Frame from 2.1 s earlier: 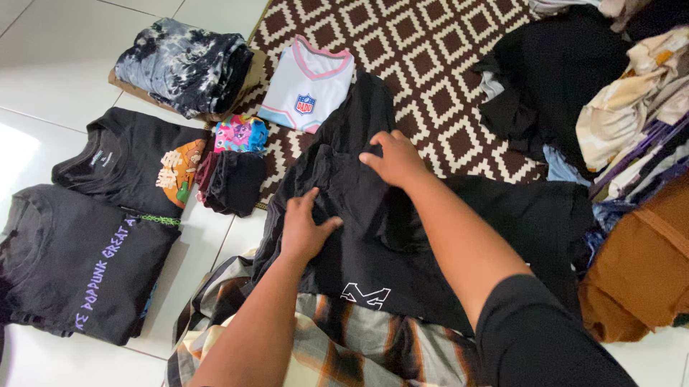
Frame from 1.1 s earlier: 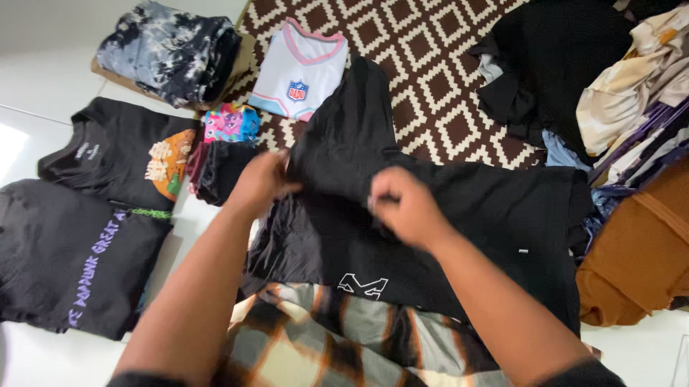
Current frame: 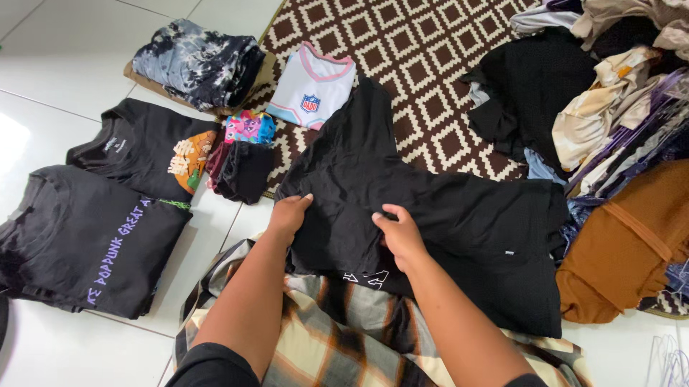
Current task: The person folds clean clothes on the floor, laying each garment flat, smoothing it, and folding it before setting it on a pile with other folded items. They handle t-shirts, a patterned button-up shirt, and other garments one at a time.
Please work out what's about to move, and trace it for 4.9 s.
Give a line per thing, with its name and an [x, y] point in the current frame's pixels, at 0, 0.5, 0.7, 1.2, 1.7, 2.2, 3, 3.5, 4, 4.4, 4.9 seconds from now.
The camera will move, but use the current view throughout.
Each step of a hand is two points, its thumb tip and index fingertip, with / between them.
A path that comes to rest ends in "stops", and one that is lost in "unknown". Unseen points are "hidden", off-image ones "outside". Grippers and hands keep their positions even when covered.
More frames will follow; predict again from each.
black t-shirt with white outlined lettering: [418, 220] [419, 223] [416, 224] [427, 226] [418, 231] [434, 216] [410, 254] [416, 256] [419, 256] stops
left hand: [310, 197]/[309, 203] [310, 200]/[305, 184] [335, 233]/[328, 202] [330, 182]/[322, 171] [331, 133]/[316, 122] [309, 121]/[308, 134] [268, 194]/[265, 196] [302, 204]/[277, 205] [304, 229]/[293, 220] [315, 235]/[300, 220] [300, 200]/[291, 191]
right hand: [377, 219]/[382, 212] [369, 227]/[373, 205] [338, 266]/[347, 228] [491, 219]/[490, 223] [536, 206]/[530, 194] [586, 217]/[581, 208] [542, 255]/[551, 237] [387, 206]/[392, 194] [369, 230]/[366, 227] [374, 239]/[374, 231] [348, 239]/[356, 213]

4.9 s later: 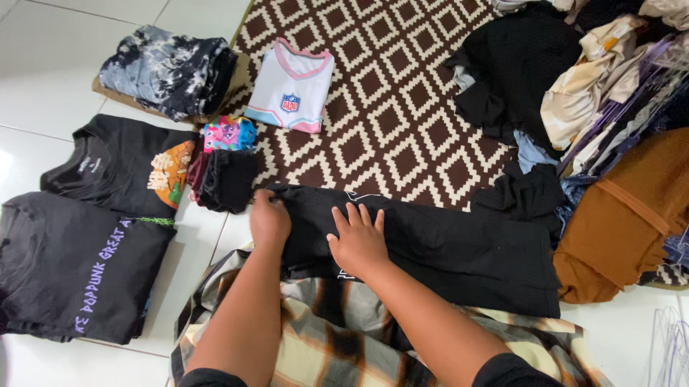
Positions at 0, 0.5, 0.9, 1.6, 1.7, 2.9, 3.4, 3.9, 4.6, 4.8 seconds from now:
black t-shirt with white outlined lettering: [409, 247] [396, 243] [396, 239] [404, 245] [408, 243] [406, 202] [375, 193] [366, 194] [334, 181] [325, 180]
left hand: [280, 201]/[269, 193] [277, 185]/[273, 181] [274, 164]/[265, 164] [284, 198]/[259, 199] [280, 196]/[265, 195] [449, 232]/[451, 196] [422, 189]/[423, 193] [423, 212]/[425, 184] [335, 169]/[340, 181] [323, 178]/[312, 171]
right hand: [330, 237]/[337, 209] [495, 229]/[488, 213] [510, 218]/[513, 209] [523, 256]/[542, 255] [530, 248]/[554, 244] [546, 225]/[562, 218] [439, 202]/[451, 180] [459, 214]/[485, 200] [355, 182]/[360, 176] [361, 198]/[366, 177]

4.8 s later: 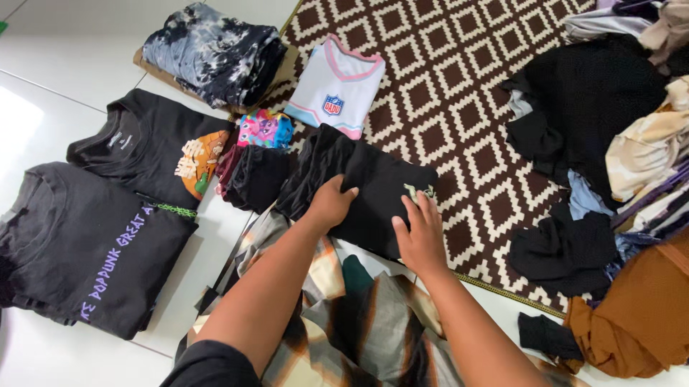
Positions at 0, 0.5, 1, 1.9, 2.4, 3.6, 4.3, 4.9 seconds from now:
black t-shirt with white outlined lettering: [361, 191] [353, 177] [355, 184] [250, 248] [113, 347] [92, 279] [116, 297] [116, 297]
left hand: [359, 188]/[348, 179] [350, 184]/[349, 152] [352, 188]/[331, 141] [212, 168]/[265, 156] [91, 242]/[151, 217] [107, 218]/[84, 192] [443, 326]/[441, 272] [433, 334]/[437, 287]
right hand: [396, 217]/[405, 195] [359, 208]/[367, 180] [368, 190]/[396, 159] [269, 309]/[254, 293] [258, 304]/[262, 273] [145, 305]/[146, 240] [469, 328]/[488, 287] [522, 364]/[541, 330]

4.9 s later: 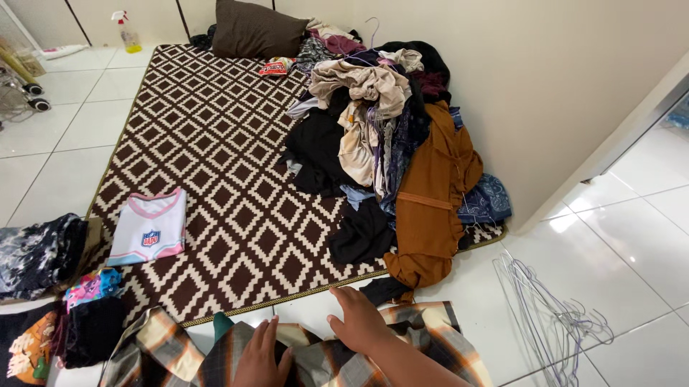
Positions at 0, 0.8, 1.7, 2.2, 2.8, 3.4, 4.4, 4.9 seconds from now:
blue paisley button-up shirt: [409, 145] [409, 145] [410, 149] [378, 195] [294, 293] [307, 268] [314, 273] [323, 270]
thin wire hanger: hidden hidden hidden hidden hidden [270, 309] [278, 317] [329, 214]
left hand: [290, 351]/[274, 314] [299, 340]/[285, 306] [343, 285]/[333, 259] [309, 311]/[298, 287] [207, 345]/[152, 321] [210, 331]/[168, 310] [252, 331]/[242, 289] [292, 221]/[303, 214]
right hand: [330, 317]/[333, 288] [327, 312]/[332, 287] [394, 181]/[401, 172] [340, 262]/[339, 253] outside [313, 318]/[316, 307] [316, 309]/[305, 315] [325, 302]/[355, 255]

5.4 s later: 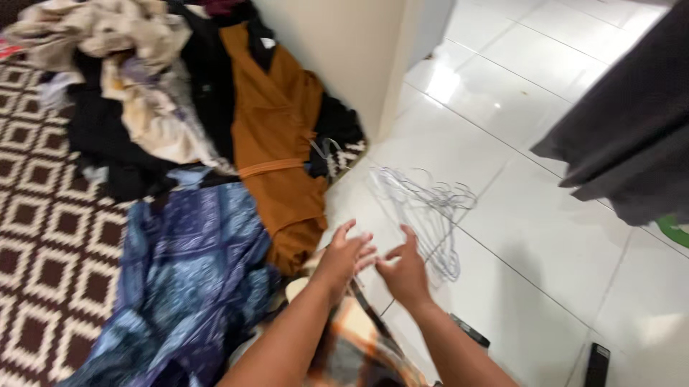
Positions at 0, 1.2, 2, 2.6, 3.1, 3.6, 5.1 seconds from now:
blue paisley button-up shirt: [183, 285] [185, 298] [12, 324] outside outside outside outside
left hand: [364, 237]/[353, 222] outside/[97, 376] outside unknown
right hand: [378, 258]/[404, 223] [202, 379]/[176, 338] outside outside [67, 317]/[24, 286] outside [205, 291]/[199, 291]

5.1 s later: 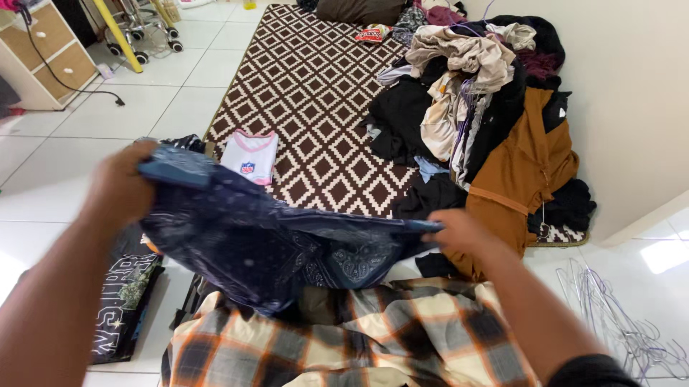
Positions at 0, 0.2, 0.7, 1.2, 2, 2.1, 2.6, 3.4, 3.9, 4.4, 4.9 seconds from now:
blue paisley button-up shirt: [280, 242] [294, 244] [354, 152] [336, 203] [342, 111] [349, 151] [335, 212] [337, 183] [337, 183] [336, 167] [345, 194]
left hand: [162, 174]/[170, 153] [174, 229]/[171, 199] [102, 98]/[91, 72] [164, 153]/[178, 148] [164, 160]/[167, 133] [183, 210]/[190, 191] [192, 289]/[194, 291] [238, 214]/[234, 220] [254, 219]/[238, 218] [194, 191]/[199, 194] [233, 230]/[224, 235]
right hand: [431, 238]/[426, 235] [477, 202]/[472, 197] outside/[671, 32] [499, 122]/[499, 124] [557, 134]/[555, 132] [525, 175]/[519, 177] [472, 274]/[474, 279] [439, 225]/[438, 223] [444, 214]/[444, 215] [496, 185]/[491, 185] [470, 234]/[469, 232]

